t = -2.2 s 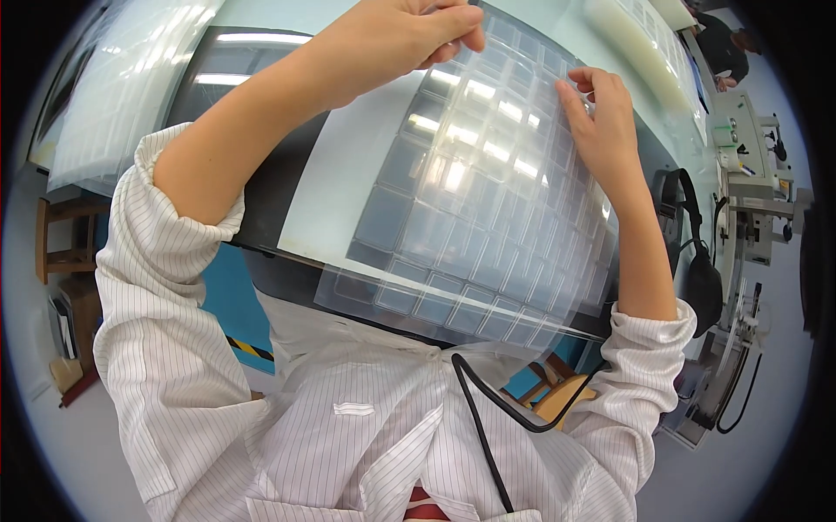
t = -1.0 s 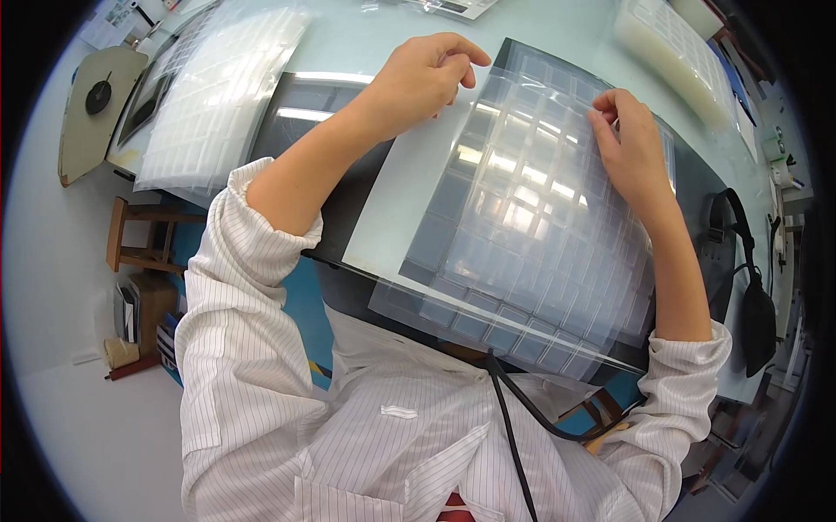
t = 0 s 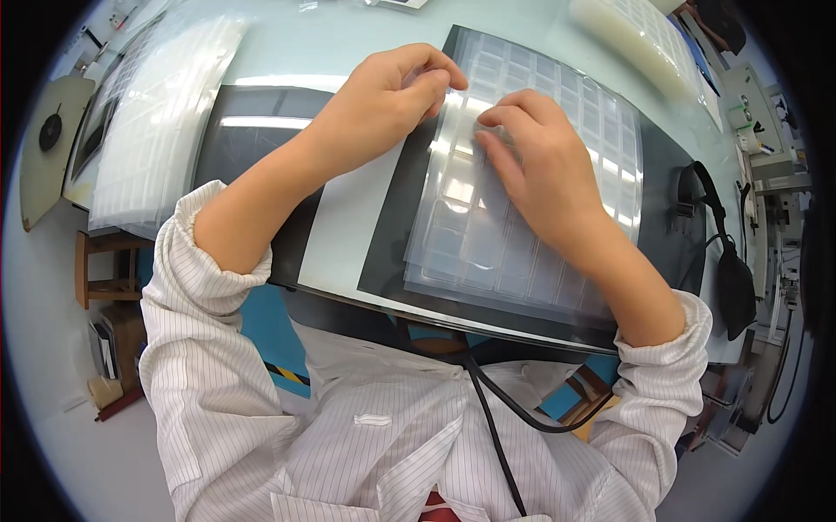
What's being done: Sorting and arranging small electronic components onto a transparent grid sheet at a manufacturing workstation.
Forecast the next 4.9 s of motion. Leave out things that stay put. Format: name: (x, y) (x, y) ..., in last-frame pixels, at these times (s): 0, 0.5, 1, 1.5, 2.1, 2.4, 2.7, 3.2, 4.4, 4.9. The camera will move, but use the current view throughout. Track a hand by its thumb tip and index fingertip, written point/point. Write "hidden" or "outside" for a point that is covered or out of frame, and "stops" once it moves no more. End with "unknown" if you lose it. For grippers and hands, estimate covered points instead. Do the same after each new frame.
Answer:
bunch of small clear plastic pieces: hidden hidden hidden (439, 84) (455, 65) (480, 66) (482, 75) (487, 87) (513, 101) (512, 85)
left hand: (439, 83)/(452, 94) (454, 80)/(464, 91) (456, 84)/(465, 96) (483, 93)/(476, 94) (483, 78)/(492, 77) (504, 82)/(515, 82) (527, 92)/(524, 87) (522, 99)/(528, 108) (558, 127)/(541, 126) (540, 97)/(546, 102)
right hand: (494, 132)/(497, 121) (492, 130)/(489, 113) (484, 132)/(484, 120) (488, 119)/(490, 107) (518, 141)/(522, 133) (515, 144)/(519, 132) (520, 138)/(520, 125) (542, 157)/(546, 145) (581, 156)/(580, 147) (570, 173)/(573, 163)

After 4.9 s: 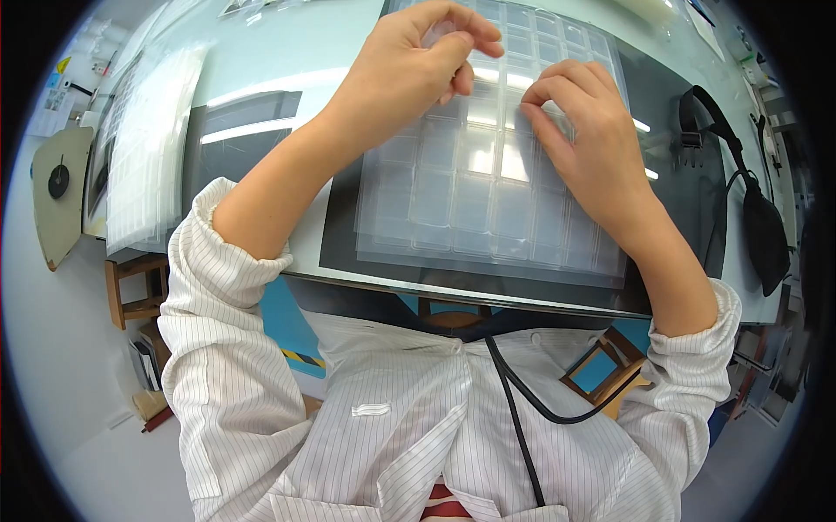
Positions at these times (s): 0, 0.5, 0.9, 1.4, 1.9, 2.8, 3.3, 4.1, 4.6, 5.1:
bunch of small clear plastic pieces: (441, 34) (474, 41) (473, 50) (467, 44) (480, 54) (530, 65) (533, 71) stops
left hand: (472, 37)/(487, 41) (511, 44)/(514, 46) (532, 63)/(520, 70) (510, 47)/(501, 63) (520, 65)/(511, 71) (560, 77)/(562, 81) (558, 85)/(571, 89) (559, 85)/(571, 86) (576, 89)/(581, 101) (568, 91)/(584, 103)
right hand: (536, 112)/(537, 100) (538, 101)/(539, 90) (568, 112)/(566, 100) (569, 117)/(567, 102) (569, 118)/(568, 105) (595, 130)/(594, 116) (595, 129)/(597, 118) (595, 129)/(597, 113) (624, 131)/(621, 119) (612, 139)/(614, 128)

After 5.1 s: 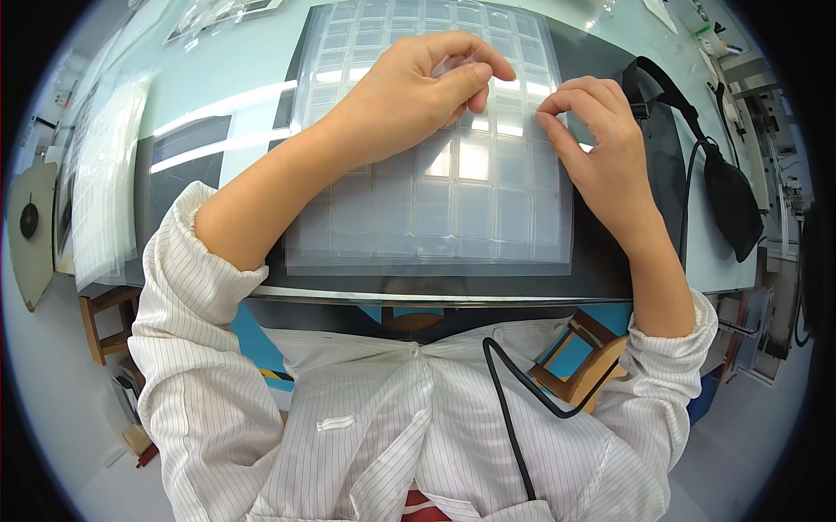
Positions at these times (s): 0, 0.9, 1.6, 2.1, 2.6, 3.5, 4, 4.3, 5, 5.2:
bunch of small clear plastic pieces: (451, 67) (464, 92) (453, 94) (461, 102) (426, 70) (471, 123) (386, 63) (395, 64) (415, 106) (405, 100)
left hand: (489, 78)/(510, 87) (520, 108)/(517, 129) (486, 109)/(506, 123) (517, 145)/(512, 146) (471, 78)/(465, 101) (529, 171)/(508, 142) (409, 74)/(430, 82) (419, 76)/(437, 86) (460, 131)/(462, 133) (398, 55)/(413, 64)
right hand: (547, 121)/(548, 109) (572, 144)/(568, 130) (567, 159)/(566, 144) (549, 143)/(546, 132) (532, 155)/(531, 145) (537, 128)/(537, 121) (495, 152)/(492, 137) (496, 147)/(488, 132) (482, 114)/(481, 98) (466, 136)/(459, 121)

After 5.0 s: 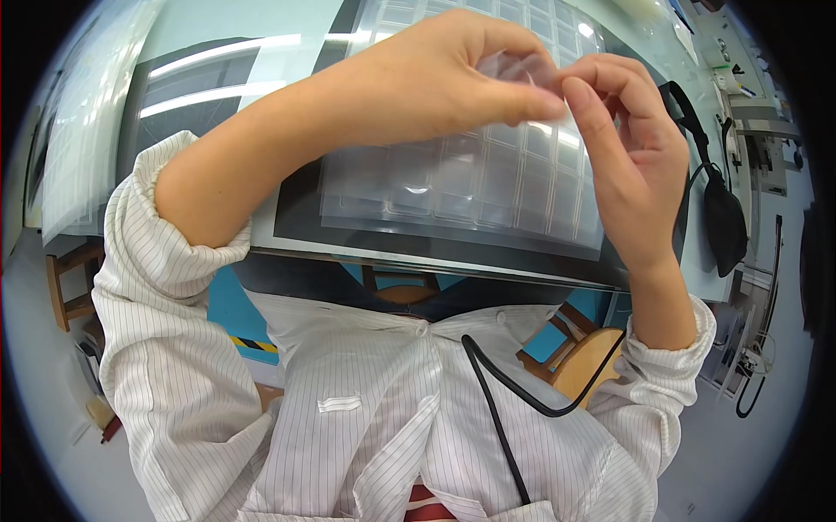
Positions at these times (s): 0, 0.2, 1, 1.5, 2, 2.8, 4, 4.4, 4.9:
bunch of small clear plastic pieces: (511, 69) (501, 60) (459, 28) (411, 4) (408, 3) outside outside stops
left hand: (561, 108)/(544, 109) (491, 16)/(495, 29) (510, 45)/(506, 56) (429, 22)/(438, 37) (452, 24)/(446, 37) (417, 7)/(413, 20) outside/(399, 15) outside/(388, 14) (450, 13)/(437, 44)
right hand: (572, 97)/(568, 83) (531, 112)/(528, 96) (537, 97)/(544, 82) (494, 106)/(492, 92) (492, 101)/(494, 83) (453, 91)/(451, 73) (411, 87)/(403, 69) (405, 74)/(397, 59) (480, 30)/(480, 19)

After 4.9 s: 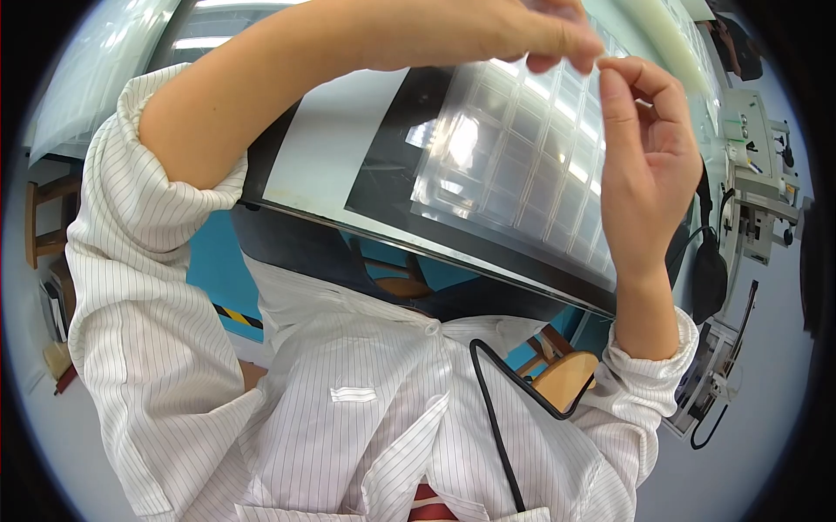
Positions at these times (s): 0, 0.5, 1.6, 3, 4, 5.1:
bunch of small clear plastic pieces: (543, 7) (526, 15) (550, 44) (576, 123) (589, 118) (597, 134)
left hand: (606, 68)/(561, 76) (558, 44)/(537, 62) (583, 71)/(561, 84) (617, 167)/(598, 152) (632, 183)/(622, 159) (629, 174)/(617, 160)
right hand: (606, 84)/(603, 72) (501, 155)/(497, 134) (535, 164)/(540, 150) (614, 190)/(622, 175) (582, 203)/(590, 194) (588, 215)/(598, 207)

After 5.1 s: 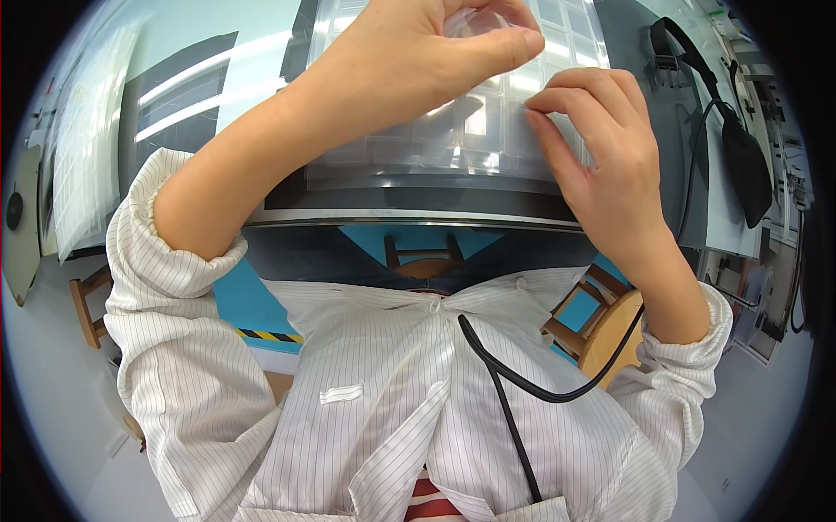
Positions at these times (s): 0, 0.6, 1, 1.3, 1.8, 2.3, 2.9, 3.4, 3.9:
bunch of small clear plastic pieces: (477, 23) (490, 54) (486, 52) (479, 36) (499, 46) (498, 44) (506, 50) (513, 48) (502, 45)
left hand: (534, 43)/(529, 40) (567, 114)/(538, 78) (560, 98)/(540, 77) (542, 58)/(533, 80) (545, 68)/(551, 84) (563, 73)/(550, 82) (581, 97)/(565, 99) (582, 118)/(585, 108) (564, 77)/(552, 86)
right hand: (540, 120)/(542, 104) (563, 119)/(562, 89) (559, 127)/(560, 105) (582, 134)/(578, 115) (574, 138)/(574, 123) (571, 133)/(574, 119) (618, 135)/(617, 120) (607, 139)/(607, 122) (607, 136)/(608, 120)

